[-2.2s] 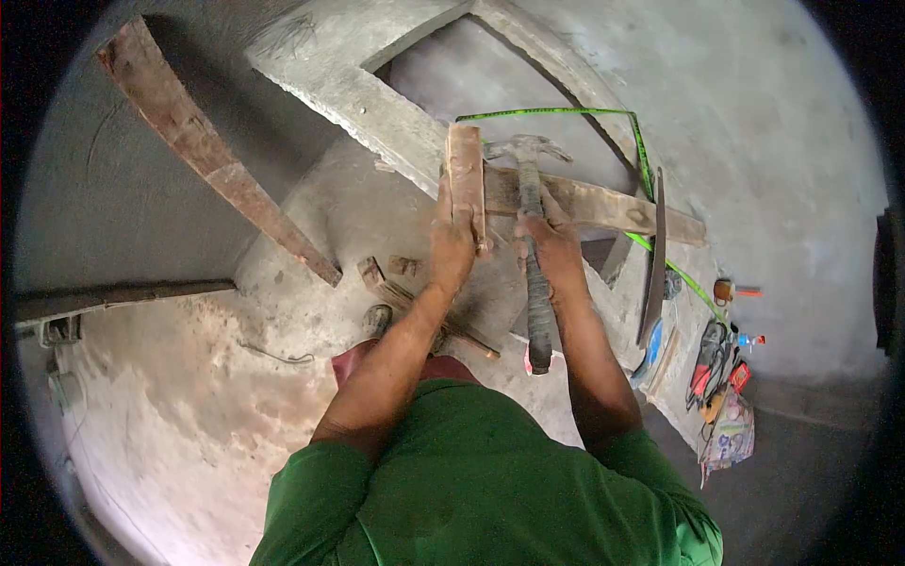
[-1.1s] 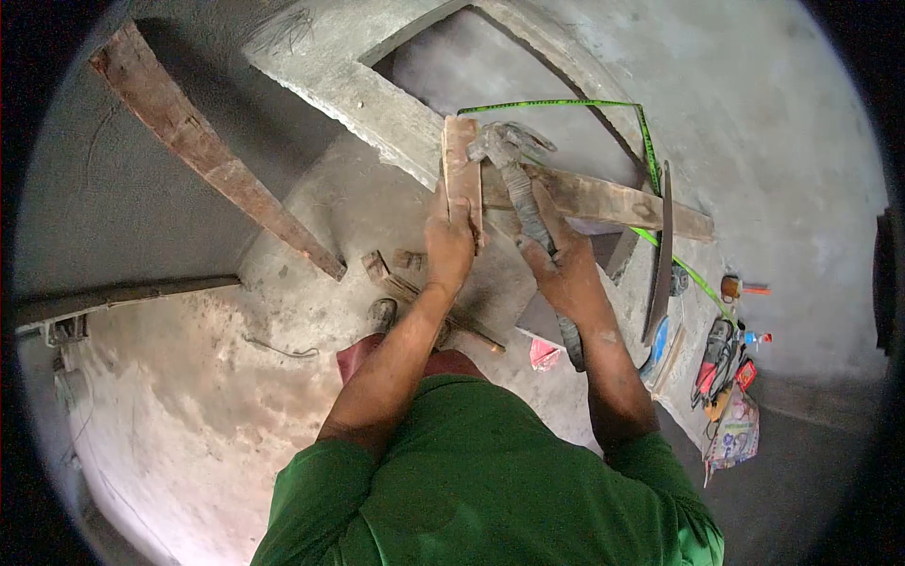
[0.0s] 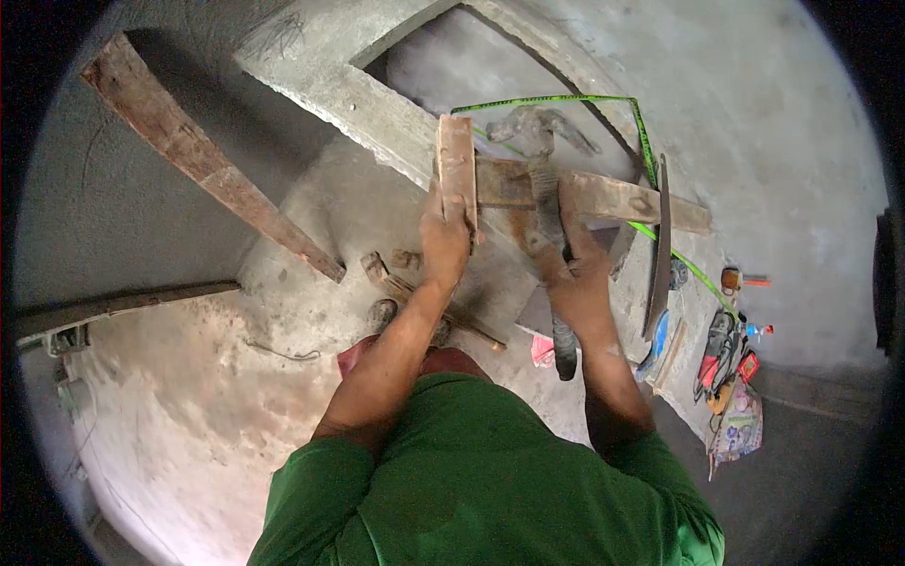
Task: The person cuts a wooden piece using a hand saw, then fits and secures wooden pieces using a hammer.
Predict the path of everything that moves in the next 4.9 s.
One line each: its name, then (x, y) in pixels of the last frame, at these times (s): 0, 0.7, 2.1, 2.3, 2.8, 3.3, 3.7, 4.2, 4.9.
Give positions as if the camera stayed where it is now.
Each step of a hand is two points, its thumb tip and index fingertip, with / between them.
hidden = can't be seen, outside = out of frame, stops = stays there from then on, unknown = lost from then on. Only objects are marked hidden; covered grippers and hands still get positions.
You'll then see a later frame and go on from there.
claw hammer: (550, 226) (535, 228) (529, 225) (529, 234) (530, 230) (533, 239) (535, 236) (472, 181) (460, 159)
long wooden plank: (594, 195) (593, 194) (593, 194) (592, 193) (595, 194) (598, 193) (612, 198) (606, 200) (598, 202)
left hand: (457, 192)/(447, 173) (459, 192)/(447, 173) (456, 193)/(440, 171) (461, 196)/(450, 179) (454, 192)/(449, 177) (429, 192)/(475, 196) (433, 198)/(475, 200) (454, 218)/(477, 212) (466, 223)/(474, 213)
right hand: (541, 243)/(564, 181) (524, 237)/(540, 181) (520, 238)/(531, 185) (523, 253)/(538, 196) (519, 236)/(531, 185) (525, 247)/(537, 200) (527, 244)/(539, 198) (499, 213)/(473, 155) (478, 184)/(446, 157)

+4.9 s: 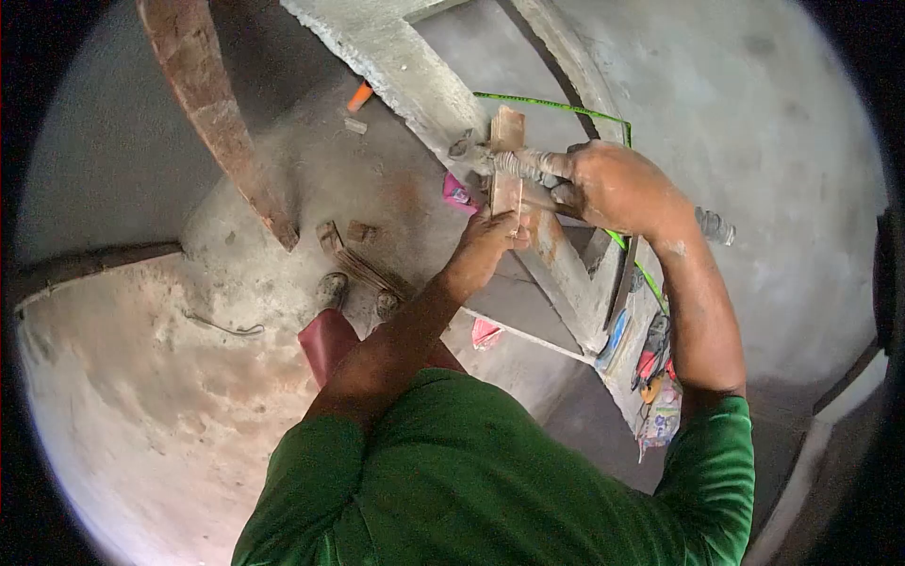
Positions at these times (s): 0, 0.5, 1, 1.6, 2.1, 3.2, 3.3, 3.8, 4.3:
claw hammer: (566, 170) (578, 305) (481, 446) (464, 488) hidden (517, 461) (507, 471) (535, 456) (534, 448)
short wooden cross piece: (508, 173) (487, 163) (522, 186) stops
long wooden plank: (577, 207) (554, 193) (602, 190) stops
thin wooden slat with broken end: (620, 348) (620, 348) (620, 348) (620, 355) (601, 337) (624, 357) stops
left hand: (516, 218)/(519, 209) (495, 219)/(483, 186) (536, 230)/(509, 208) (639, 369)/(640, 363) (627, 327)/(625, 325) (635, 349)/(636, 345) (637, 348)/(637, 344) (645, 328)/(643, 325) (614, 371)/(613, 367)
right hand: (577, 197)/(551, 163) (560, 330)/(570, 304) (476, 462)/(476, 458) (457, 492)/(453, 496) (482, 482)/(479, 485) (510, 469)/(509, 472) (501, 478)/(499, 480) (527, 462)/(527, 464) (528, 456)/(527, 458)

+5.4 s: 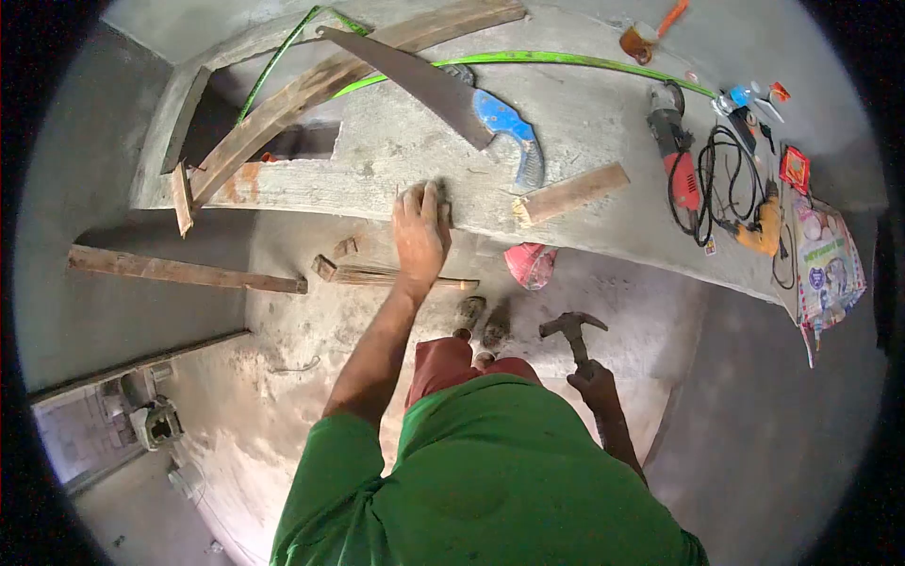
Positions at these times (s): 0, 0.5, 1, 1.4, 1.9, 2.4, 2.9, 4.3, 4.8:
claw hammer: (581, 357) (575, 309) (545, 255) (568, 241) (552, 251) (499, 236) (507, 204) (425, 166) (431, 174)
small metal nail: hidden hidden hidden hidden hidden (352, 201) (378, 158) (384, 163) (386, 165)
left hand: (442, 211)/(437, 187) (431, 232)/(426, 213) (448, 221)/(430, 192) (464, 180)/(468, 158) (380, 180)/(378, 169) (377, 207)/(363, 189) (374, 185)/(387, 168) (394, 181)/(380, 164) (393, 182)/(380, 165)
right hand: (569, 379)/(579, 377) (558, 332)/(569, 325) (537, 271)/(547, 237) (554, 249)/(562, 217) (543, 262)/(547, 235) (488, 248)/(499, 212) (499, 216)/(500, 183) (438, 194)/(417, 145) (446, 194)/(425, 150)

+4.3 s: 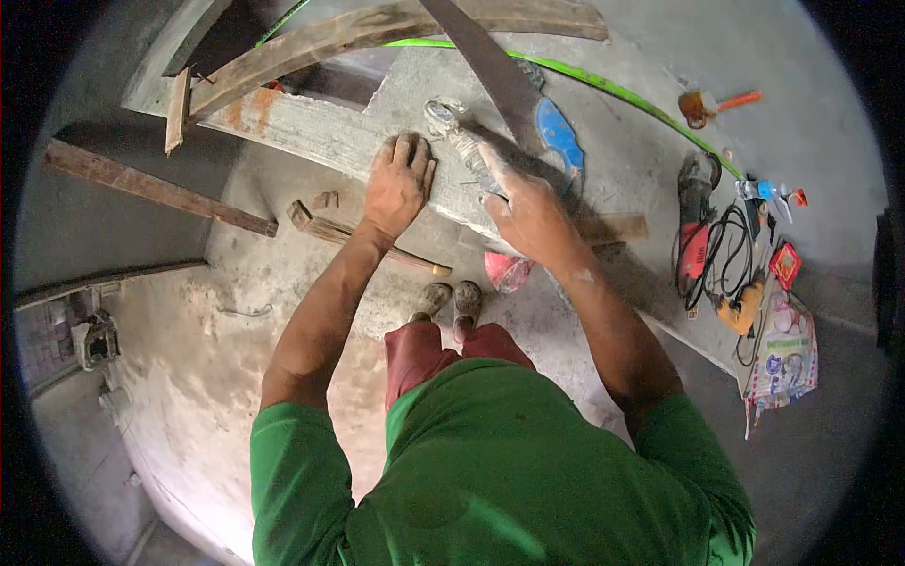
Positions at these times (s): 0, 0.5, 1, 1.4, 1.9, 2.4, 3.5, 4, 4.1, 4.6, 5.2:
claw hammer: (488, 167) (485, 174) (485, 175) (512, 175) (551, 217) (293, 164) (145, 120) (144, 123) (152, 117) (170, 116) (183, 123)
small metal nail: (428, 140) (430, 143) (428, 143) hidden hidden hidden (164, 107) (165, 111) (166, 108) hidden hidden
left hand: (433, 164)/(423, 139) (432, 164)/(422, 140) (431, 162)/(421, 141) (431, 160)/(423, 141) (410, 131)/(406, 122) (132, 155)/(131, 153) (163, 116)/(166, 113) (165, 116)/(165, 111) (165, 117)/(166, 112) (167, 132)/(161, 132) (166, 129)/(169, 127)
right hand: (490, 201)/(488, 141) (494, 200)/(487, 147) (491, 205)/(486, 150) (505, 207)/(506, 153) (550, 240)/(557, 178) (285, 180)/(302, 124) (146, 134)/(145, 99) (148, 132)/(144, 101) (156, 132)/(154, 101) (171, 125)/(166, 93) (182, 129)/(179, 96)

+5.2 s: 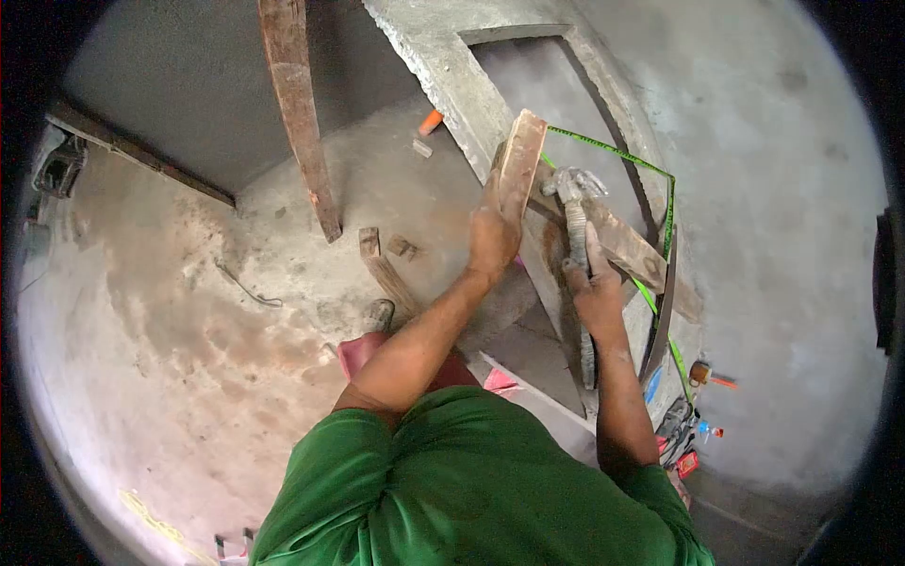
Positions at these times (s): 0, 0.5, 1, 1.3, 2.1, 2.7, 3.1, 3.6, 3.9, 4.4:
claw hammer: (578, 262) (577, 264) (569, 176) (566, 165) (596, 215) (605, 232) (616, 237) (599, 234) (590, 234) (594, 245)
left hand: (516, 193)/(497, 172) (517, 193)/(498, 172) (516, 195)/(483, 174) (513, 196)/(488, 181) (518, 194)/(497, 175) (525, 194)/(519, 179) (529, 192)/(527, 183) stops
right hand: (573, 265)/(592, 224) (570, 265)/(588, 226) (570, 176)/(547, 127) (562, 174)/(537, 148) (590, 231)/(606, 180) (597, 254)/(615, 205) (601, 254)/(625, 210) (591, 257)/(610, 213) (582, 259)/(597, 216) (588, 260)/(608, 218)

